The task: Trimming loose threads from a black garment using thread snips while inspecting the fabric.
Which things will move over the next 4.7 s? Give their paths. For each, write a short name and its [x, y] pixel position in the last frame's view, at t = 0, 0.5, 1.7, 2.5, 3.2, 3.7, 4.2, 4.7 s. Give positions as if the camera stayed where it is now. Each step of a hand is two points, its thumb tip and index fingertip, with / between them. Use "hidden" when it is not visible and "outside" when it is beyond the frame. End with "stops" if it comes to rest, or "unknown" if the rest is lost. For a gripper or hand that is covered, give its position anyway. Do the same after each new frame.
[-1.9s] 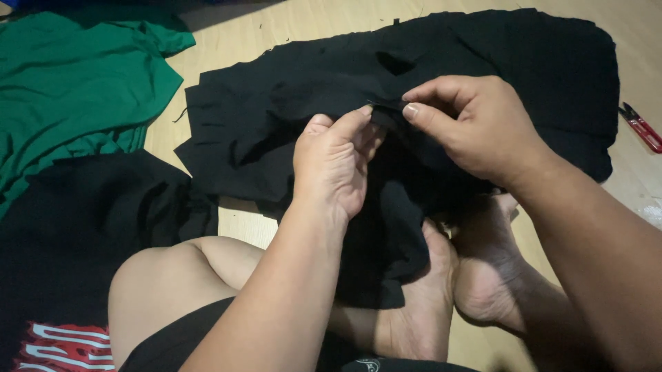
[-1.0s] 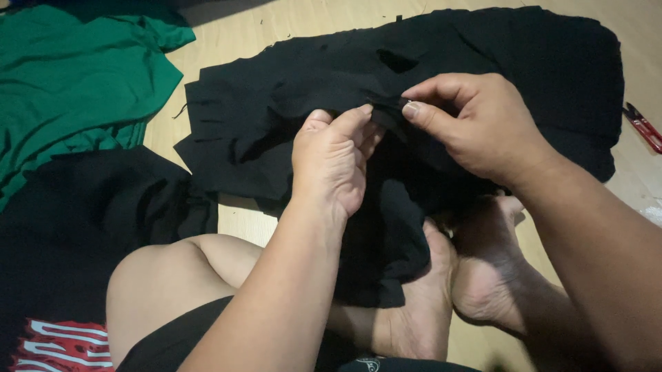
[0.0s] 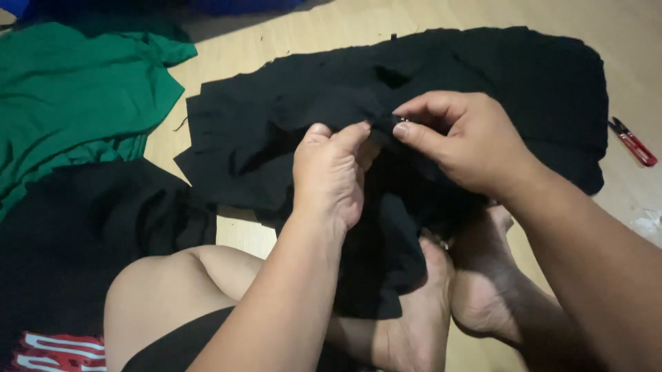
black thread snips: [399, 120] [400, 123] [409, 115] [410, 114] [412, 111] [415, 122] [440, 109] [401, 113]
left hand: [370, 122]/[341, 136] [372, 123]/[337, 132] [361, 111]/[331, 128] [363, 115]/[329, 137] [369, 116]/[340, 123] [386, 134]/[353, 140] [368, 130]/[329, 141] [381, 143]/[349, 138]
right hand: [397, 132]/[392, 120] [399, 136]/[394, 122] [403, 131]/[404, 112] [405, 129]/[402, 112] [411, 121]/[405, 111] [383, 134]/[381, 123] [422, 117]/[412, 120] [392, 128]/[392, 132]

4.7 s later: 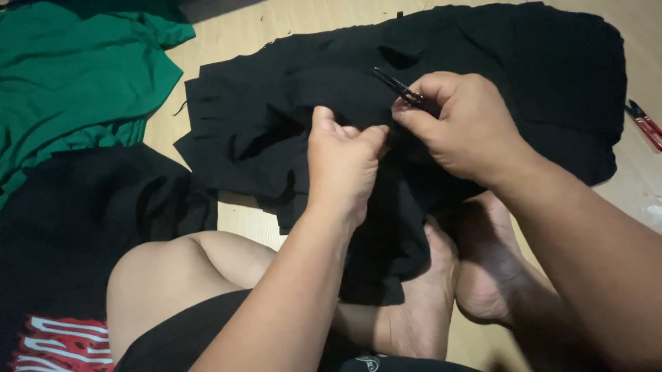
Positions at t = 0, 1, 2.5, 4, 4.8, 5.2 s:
black garment: [391, 172] [390, 174] [391, 178] [383, 190] [379, 184] [386, 185]
black thread snips: [408, 94] [419, 91] [419, 95] [394, 111] [405, 98] [422, 83]
left hand: [385, 127]/[352, 121] [357, 94]/[347, 125] [390, 104]/[364, 118] [373, 125]/[347, 144] [348, 121]/[324, 146] [362, 107]/[340, 129]
right hand: [397, 111]/[397, 115] [391, 116]/[391, 98] [412, 111]/[413, 118] [399, 126]/[387, 129] [394, 110]/[392, 114] [413, 105]/[410, 103]

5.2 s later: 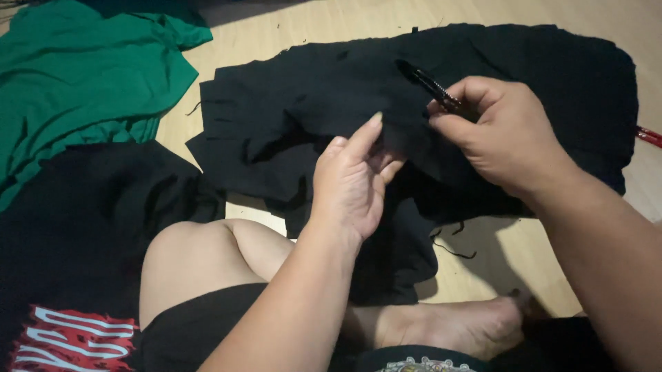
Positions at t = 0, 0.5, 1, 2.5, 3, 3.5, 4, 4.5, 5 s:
black garment: [399, 194] [396, 195] [394, 189] [389, 185] stops
black thread snips: [441, 96] [461, 96] [434, 142] [423, 126] [422, 123] [420, 121] [413, 120] stops
left hand: [380, 116]/[357, 137] [362, 120]/[354, 142] [373, 126]/[349, 136] [390, 122]/[359, 123] [380, 118]/[356, 122] [386, 122]/[342, 134] [372, 116]/[360, 112] [381, 116]/[358, 124] [381, 116]/[351, 123]
right hand: [430, 117]/[427, 115] [442, 112]/[442, 108] [444, 156]/[428, 137] [423, 140]/[420, 126] [428, 138]/[421, 125] [420, 134]/[420, 122] [416, 131]/[415, 122] stops

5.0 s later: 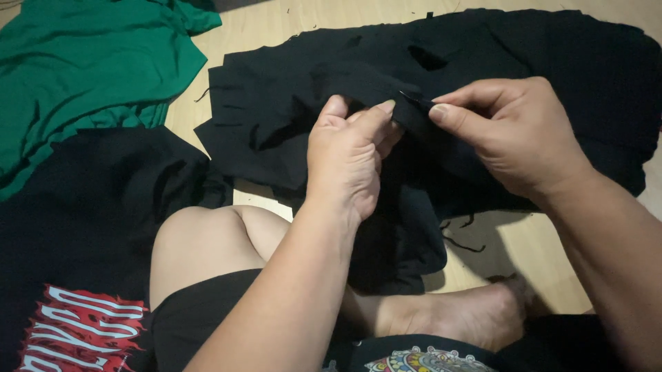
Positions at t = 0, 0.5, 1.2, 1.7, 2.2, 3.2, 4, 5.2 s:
black garment: [399, 173] [398, 170] [401, 170] [402, 171] [403, 169] [406, 166] [422, 167] [427, 166]
black thread snips: [427, 102] [425, 102] [426, 100] [430, 100] [433, 104] [439, 94] [453, 85] [458, 84]
left hand: [396, 102]/[364, 110] [381, 96]/[361, 96] [395, 99]/[351, 104] [387, 94]/[364, 92] [384, 90]/[367, 86] [391, 86]/[346, 68] [420, 80]/[354, 61] [424, 73]/[406, 70]
right hand: [432, 115]/[430, 109] [429, 114]/[426, 107] [429, 116]/[426, 104] [437, 112]/[435, 107] [436, 117]/[436, 106] [442, 106]/[440, 103] [455, 94]/[459, 87] [463, 97]/[461, 94]

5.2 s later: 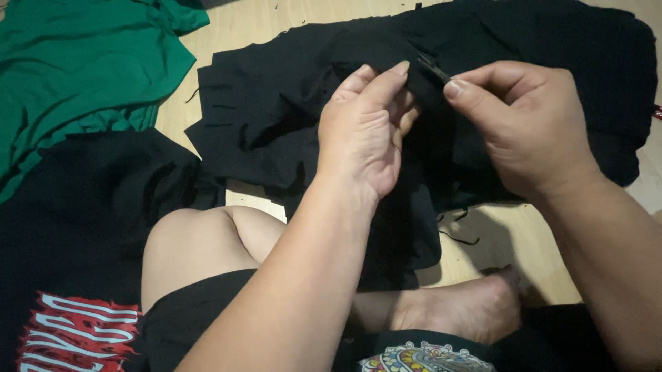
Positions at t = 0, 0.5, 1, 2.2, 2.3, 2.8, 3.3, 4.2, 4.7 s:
black garment: [414, 161] [417, 157] [418, 160] [417, 159] [418, 158] [426, 162] [425, 161] [432, 156] [432, 158]
black thread snips: [443, 76] [445, 82] [440, 74] [450, 83] [451, 84] [459, 92] [461, 89] stops
left hand: [407, 66]/[389, 64] [411, 63]/[381, 71] [421, 73]/[381, 53] [408, 60]/[376, 60] [415, 63]/[393, 59] [430, 79]/[406, 63] [435, 79]/[407, 62] [436, 69]/[418, 76] [432, 72]/[399, 58]
right hand: [447, 89]/[446, 86] [450, 87]/[452, 88] [443, 83]/[446, 80] [455, 95]/[453, 89] [452, 97]/[455, 91] [462, 104]/[463, 99] [466, 100]/[465, 98] [469, 96]/[468, 92] [469, 101]/[469, 93]

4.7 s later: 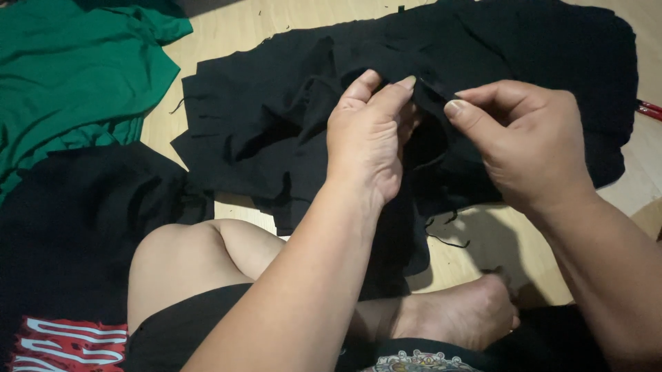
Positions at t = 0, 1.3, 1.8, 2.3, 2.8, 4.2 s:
black garment: [416, 165] [422, 167] [417, 167] [413, 168] [411, 189] [389, 163]
black thread snips: [445, 97] [456, 98] [447, 100] [456, 90] [466, 112] [463, 115]
left hand: [411, 81]/[379, 66] [426, 85]/[402, 95] [426, 97]/[402, 105] [416, 93]/[389, 103] [417, 108]/[402, 123] [341, 64]/[358, 80]
right hand: [449, 109]/[449, 101] [459, 111]/[459, 103] [452, 109]/[450, 111] [464, 98]/[454, 105] [443, 125]/[444, 130] [429, 145]/[437, 128]

